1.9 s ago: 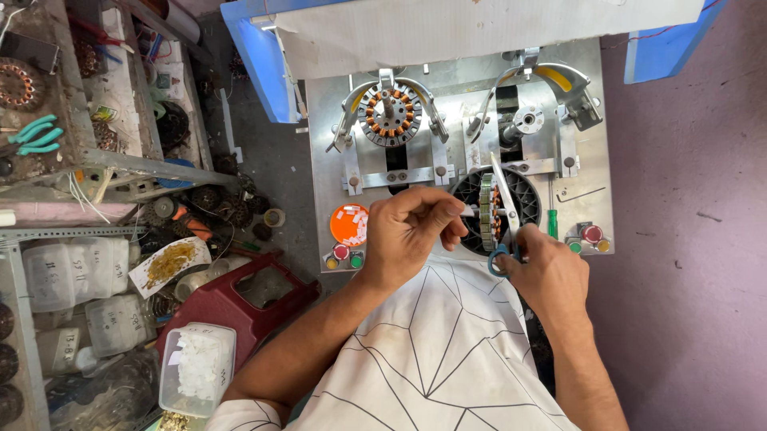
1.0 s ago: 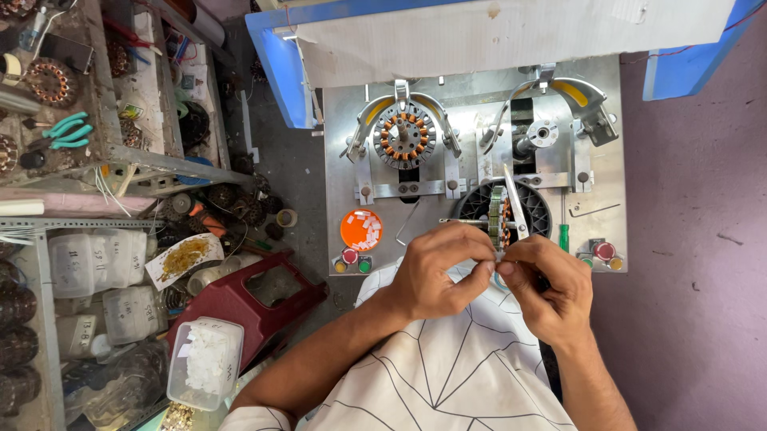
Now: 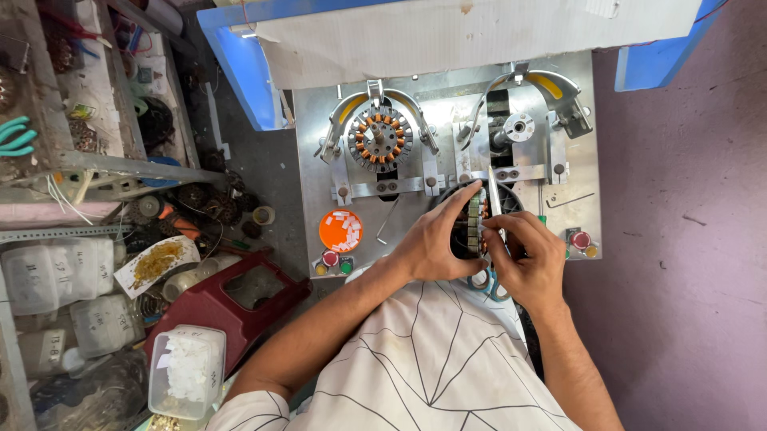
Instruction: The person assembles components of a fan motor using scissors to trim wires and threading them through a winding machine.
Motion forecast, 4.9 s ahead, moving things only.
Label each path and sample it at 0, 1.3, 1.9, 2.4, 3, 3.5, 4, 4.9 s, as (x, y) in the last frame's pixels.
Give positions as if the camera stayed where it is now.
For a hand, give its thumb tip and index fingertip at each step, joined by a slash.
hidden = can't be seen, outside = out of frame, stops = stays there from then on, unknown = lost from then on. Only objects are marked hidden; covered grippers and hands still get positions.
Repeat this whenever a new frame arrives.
blue-handled scissors: (496, 213) (496, 213) (496, 213) (496, 213) (496, 213) (496, 222) (514, 265) (469, 254)
small white insulation paper piece: (485, 227) (483, 227) hidden hidden hidden (438, 216) (438, 180) (429, 181)
left hand: (482, 264)/(475, 179) (468, 227)/(472, 223) (470, 232)/(474, 227) (472, 239)/(471, 231) (489, 295)/(484, 284) (440, 226)/(435, 207) (448, 190)/(446, 173) (436, 187)/(433, 172)
right hand: (490, 231)/(490, 223) (487, 230)/(491, 220) (490, 234)/(494, 226) (493, 238)/(496, 229) (537, 233)/(484, 229) (487, 266)/(510, 258) (500, 338)/(494, 308) (454, 318)/(468, 302)

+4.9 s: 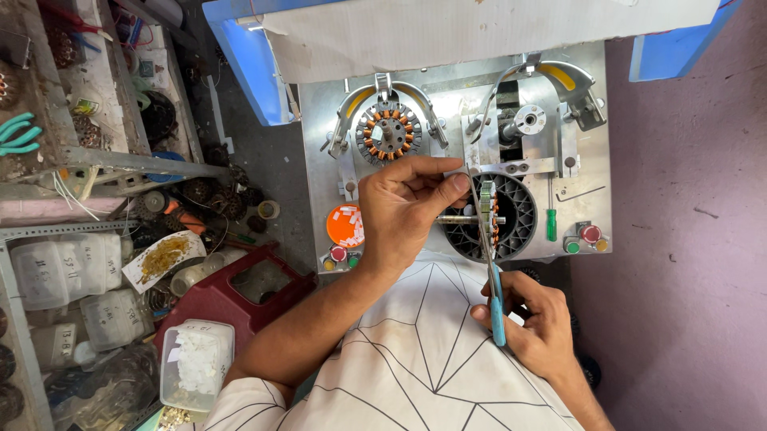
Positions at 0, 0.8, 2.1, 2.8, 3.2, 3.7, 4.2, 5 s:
blue-handled scissors: (489, 249) (509, 210) stops
small white insulation paper piece: (455, 174) (479, 215) (508, 218) (495, 216) (491, 217) (490, 216) (499, 217) hidden
left hand: (464, 180)/(459, 165) (470, 218)/(474, 216) (477, 243)/(458, 228) (498, 229)/(474, 221) (481, 219)/(479, 214) (479, 219)/(480, 215) (480, 220)/(484, 213) (481, 223)/(485, 218)
right hand: (475, 313)/(489, 297) (501, 258)/(510, 247) (516, 223)/(517, 212) (503, 220)/(503, 210) (505, 222)/(500, 213) (500, 220)/(501, 208) (509, 220)/(511, 213) (504, 222)/(503, 213)

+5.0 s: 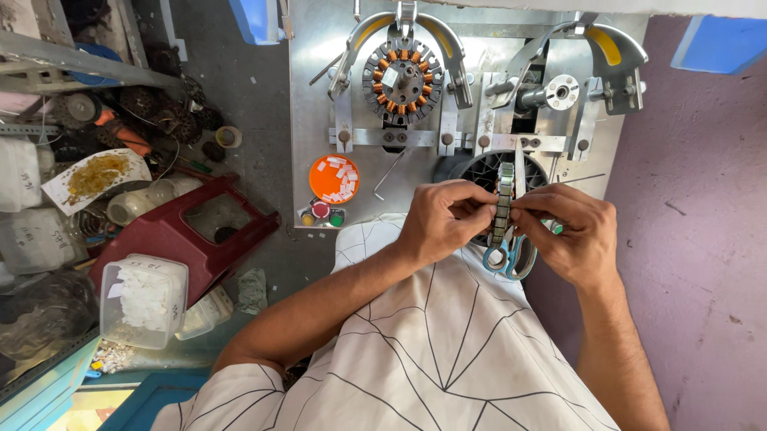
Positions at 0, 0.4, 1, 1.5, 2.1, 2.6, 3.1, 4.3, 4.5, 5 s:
blue-handled scissors: (520, 198) (520, 198) (520, 198) (520, 198) (520, 198) hidden hidden hidden (561, 171) (550, 176)
copper-wound stator with shaft: (503, 204) (506, 203) (509, 205) (510, 206) (512, 182) hidden hidden hidden (621, 118) (621, 118)
second white insulation paper piece: hidden hidden hidden hidden hidden hidden hidden (229, 199) (291, 154) (557, 86)
left hand: (491, 208)/(496, 203) (497, 213)/(495, 202) (499, 207)/(499, 207) (502, 208)/(500, 208) (510, 232)/(505, 191) (307, 192)/(302, 193) (248, 251)/(229, 255) (231, 203)/(213, 189) (294, 164)/(290, 148) (562, 95)/(562, 78)
right hand: (517, 210)/(518, 200) (519, 215)/(523, 204) (525, 216)/(528, 203) (530, 207)/(529, 203) (507, 214)/(520, 191) (482, 203)/(493, 182) (370, 193)/(373, 163) (407, 218)/(410, 171) (502, 253)/(492, 199) (540, 247)/(547, 217)

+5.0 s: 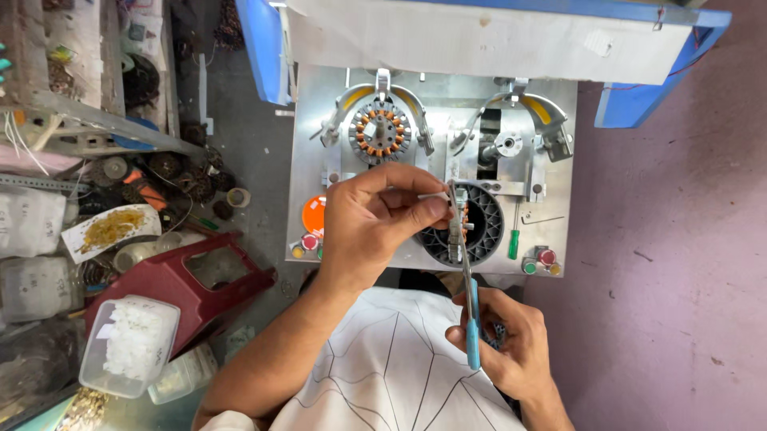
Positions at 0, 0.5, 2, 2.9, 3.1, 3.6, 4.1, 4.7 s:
blue-handled scissors: (465, 266) (539, 257) (528, 216) (546, 217) (547, 221) (555, 240) (435, 283) (424, 275)
second white insulation paper piece: (435, 196) (509, 188) (466, 233) (472, 257) (468, 246) (447, 227) (400, 212) (386, 208)
left hand: (439, 204)/(438, 191) (515, 195)/(511, 176) (463, 236)/(457, 225) (477, 263)/(473, 253) (468, 252)/(468, 239) (442, 233)/(441, 220) (395, 223)/(390, 211) (381, 214)/(378, 203)
right hand: (453, 332)/(463, 304) (518, 327)/(519, 302) (527, 257)/(540, 237) (528, 255)/(537, 244) (539, 261)/(560, 253) (547, 278)/(543, 274) (474, 366)/(467, 349) (467, 356)/(462, 341)

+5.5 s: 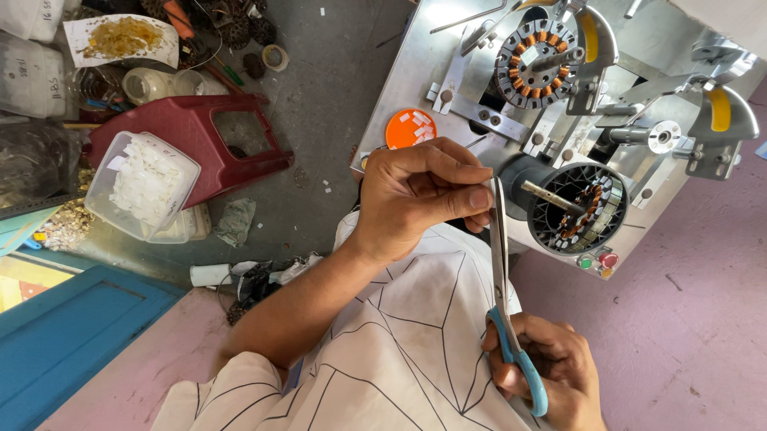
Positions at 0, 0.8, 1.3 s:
blue-handled scissors: (501, 283) (586, 260) (597, 236)
second white insulation paper piece: (490, 184) (484, 190) (581, 262)
left hand: (479, 194)/(483, 177) (479, 201)/(488, 180) (570, 266)/(591, 250)
right hand: (497, 369)/(494, 346) (550, 323)/(558, 301) (569, 282)/(586, 267)

